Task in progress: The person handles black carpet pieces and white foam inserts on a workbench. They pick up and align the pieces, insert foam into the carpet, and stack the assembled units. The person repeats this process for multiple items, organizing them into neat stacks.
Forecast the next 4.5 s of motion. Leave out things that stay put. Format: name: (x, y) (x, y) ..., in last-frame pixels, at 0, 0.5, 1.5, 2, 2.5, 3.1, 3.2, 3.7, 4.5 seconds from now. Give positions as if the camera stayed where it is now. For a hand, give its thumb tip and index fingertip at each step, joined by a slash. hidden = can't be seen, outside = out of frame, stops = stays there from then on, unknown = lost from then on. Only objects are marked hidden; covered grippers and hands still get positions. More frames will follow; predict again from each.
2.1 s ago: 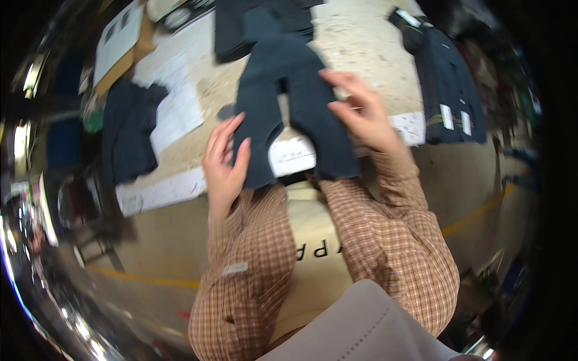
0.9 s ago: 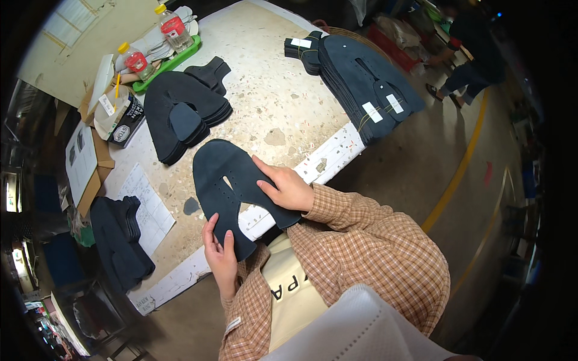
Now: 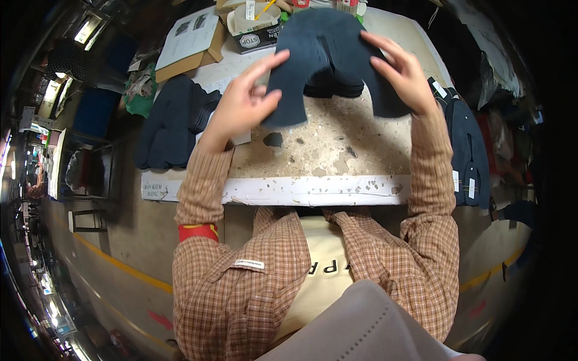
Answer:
dark U-shaped shoe upper pieces: (327, 56) (312, 51) stops
left hand: (274, 99)/(283, 58) (283, 73)/(284, 58) (320, 98)/(327, 83) unknown
right hand: (373, 63)/(362, 38) (342, 57)/(341, 46) (342, 86)/(345, 73) (343, 83)/(344, 71) (342, 81)/(342, 70) (341, 82)/(344, 73) (342, 84)/(344, 75) (342, 88)/(339, 78) (346, 88)/(341, 78)

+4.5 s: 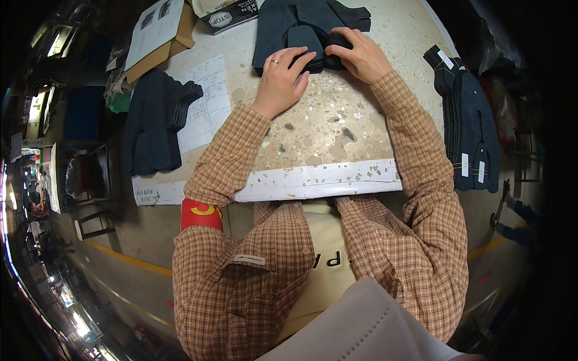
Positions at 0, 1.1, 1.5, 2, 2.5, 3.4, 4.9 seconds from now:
loosely folded pale green sheet: hidden hidden hidden outside outside outside (207, 59)
left hand: (307, 74)/(314, 56) (306, 75)/(314, 56) (306, 75)/(313, 56) (309, 74)/(315, 56) (264, 73)/(269, 64) (280, 93)/(281, 85) (281, 97)/(283, 89)
right hand: (337, 59)/(331, 48) (339, 59)/(329, 53) (334, 70)/(331, 61) (338, 53)/(344, 45) outside outside outside

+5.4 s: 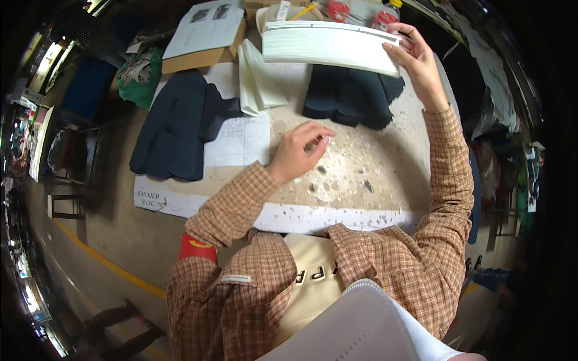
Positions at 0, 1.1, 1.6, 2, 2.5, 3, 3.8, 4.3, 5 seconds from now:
long pale green sticker sheet: (331, 47) (350, 121) (332, 114) (339, 118) (341, 124) (346, 124) (352, 131) (355, 130) (356, 135)
left hand: (328, 141)/(333, 133) (270, 75)/(326, 78) (326, 118)/(326, 109) (338, 129)/(336, 118) (341, 136)/(341, 123) (342, 136)/(342, 128) stops
right hand: (388, 45)/(387, 27) (396, 114)/(391, 97) (376, 118)/(379, 104) (372, 126)/(374, 115) (354, 138)/(356, 130) (355, 139)/(357, 129) (353, 139)/(357, 119) stops

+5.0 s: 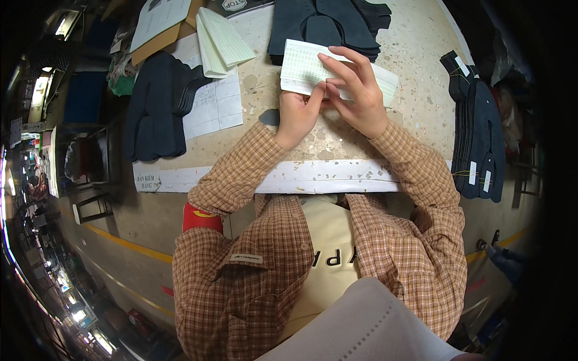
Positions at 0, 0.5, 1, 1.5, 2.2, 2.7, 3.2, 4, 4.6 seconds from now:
long pale green sticker sheet: (336, 74) (325, 100) (352, 127) stops
stack of black T-shaped pieces: (376, 15) (376, 15) (376, 15) (367, 17) (383, 56) (390, 79) stops
left hand: (320, 83)/(321, 71) (298, 105)/(306, 105) (355, 61)/(357, 46) (373, 29)/(359, 7) (392, 63)/(395, 44) (401, 78)/(411, 58) (394, 76)/(394, 61) (397, 75)/(399, 58) (396, 78)/(399, 62)
right hand: (332, 84)/(320, 55) (422, 39)/(436, 18) (455, 47)/(462, 34) (458, 53)/(459, 41) (463, 51)/(460, 41) (430, 54)/(433, 53) (406, 70)/(407, 69) (412, 71)/(411, 64) (412, 68)/(414, 39)

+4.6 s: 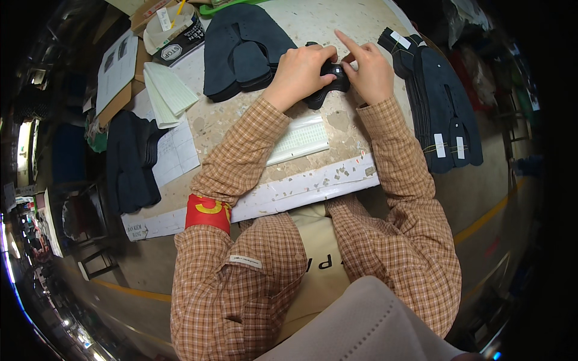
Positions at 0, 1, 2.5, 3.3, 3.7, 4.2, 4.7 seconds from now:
stack of black T-shaped pieces: (329, 79) (328, 81) (332, 79) (330, 80) (330, 81) (330, 79) (312, 97)
left hand: (333, 77)/(331, 61) (331, 69)/(332, 58) (332, 75)/(337, 60) (334, 80)/(334, 62) (329, 70)/(332, 58) (331, 77)/(330, 61) (332, 73)/(337, 36)
right hand: (348, 62)/(339, 32) (345, 69)/(338, 33) (347, 69)/(326, 31) (351, 63)/(332, 29) (343, 70)/(328, 31) (353, 50)/(349, 34) (342, 55)/(336, 47)

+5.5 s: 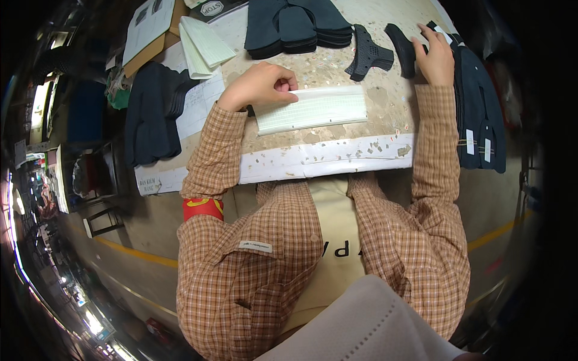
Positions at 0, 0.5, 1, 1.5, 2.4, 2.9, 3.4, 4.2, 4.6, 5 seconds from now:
long pale green sticker sheet: (312, 109) (308, 43) (318, 47) (326, 47) (322, 50) (325, 48) (321, 51) (316, 46) (314, 49) (319, 46)
left hand: (293, 99)/(291, 89) (232, 24)/(248, 17) (295, 55)/(300, 50) (301, 59)/(305, 52) (300, 60)/(305, 54) stops
right hand: (408, 36)/(413, 23) (360, 15)/(348, 10) (361, 23)/(351, 18) (315, 54)/(314, 45) (313, 58)/(316, 51) (313, 60)/(315, 53) (314, 61)/(317, 54) stops

